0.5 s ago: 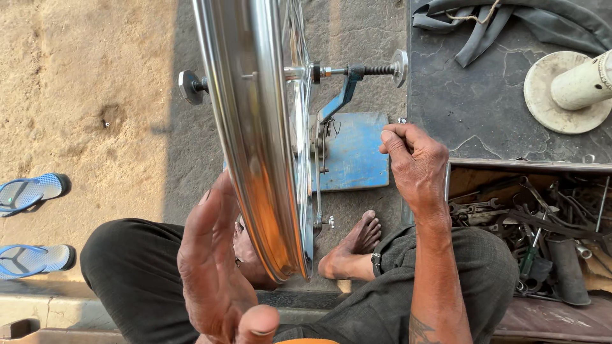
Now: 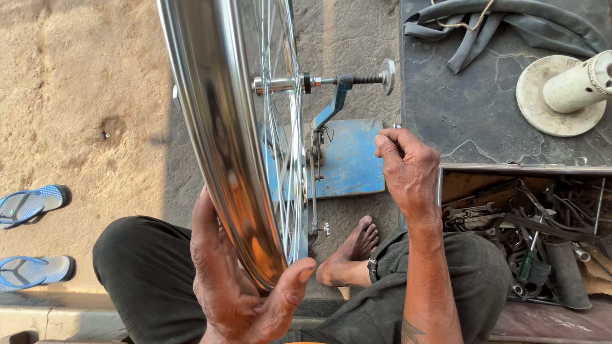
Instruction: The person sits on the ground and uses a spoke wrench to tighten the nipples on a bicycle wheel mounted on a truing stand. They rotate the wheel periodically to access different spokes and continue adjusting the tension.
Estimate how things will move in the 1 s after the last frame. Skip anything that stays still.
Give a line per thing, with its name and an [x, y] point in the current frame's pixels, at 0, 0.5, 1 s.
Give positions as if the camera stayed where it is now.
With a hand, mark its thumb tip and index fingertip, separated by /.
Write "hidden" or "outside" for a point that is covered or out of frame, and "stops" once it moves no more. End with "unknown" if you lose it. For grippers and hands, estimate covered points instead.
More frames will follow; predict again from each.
chrome spoked bicycle wheel: [244, 124] [234, 110] [238, 104]
left hand: [309, 262]/[208, 188] [293, 238]/[194, 182] [297, 235]/[213, 190]
right hand: [379, 137]/[378, 137] [370, 143]/[373, 139] [349, 147]/[354, 144]

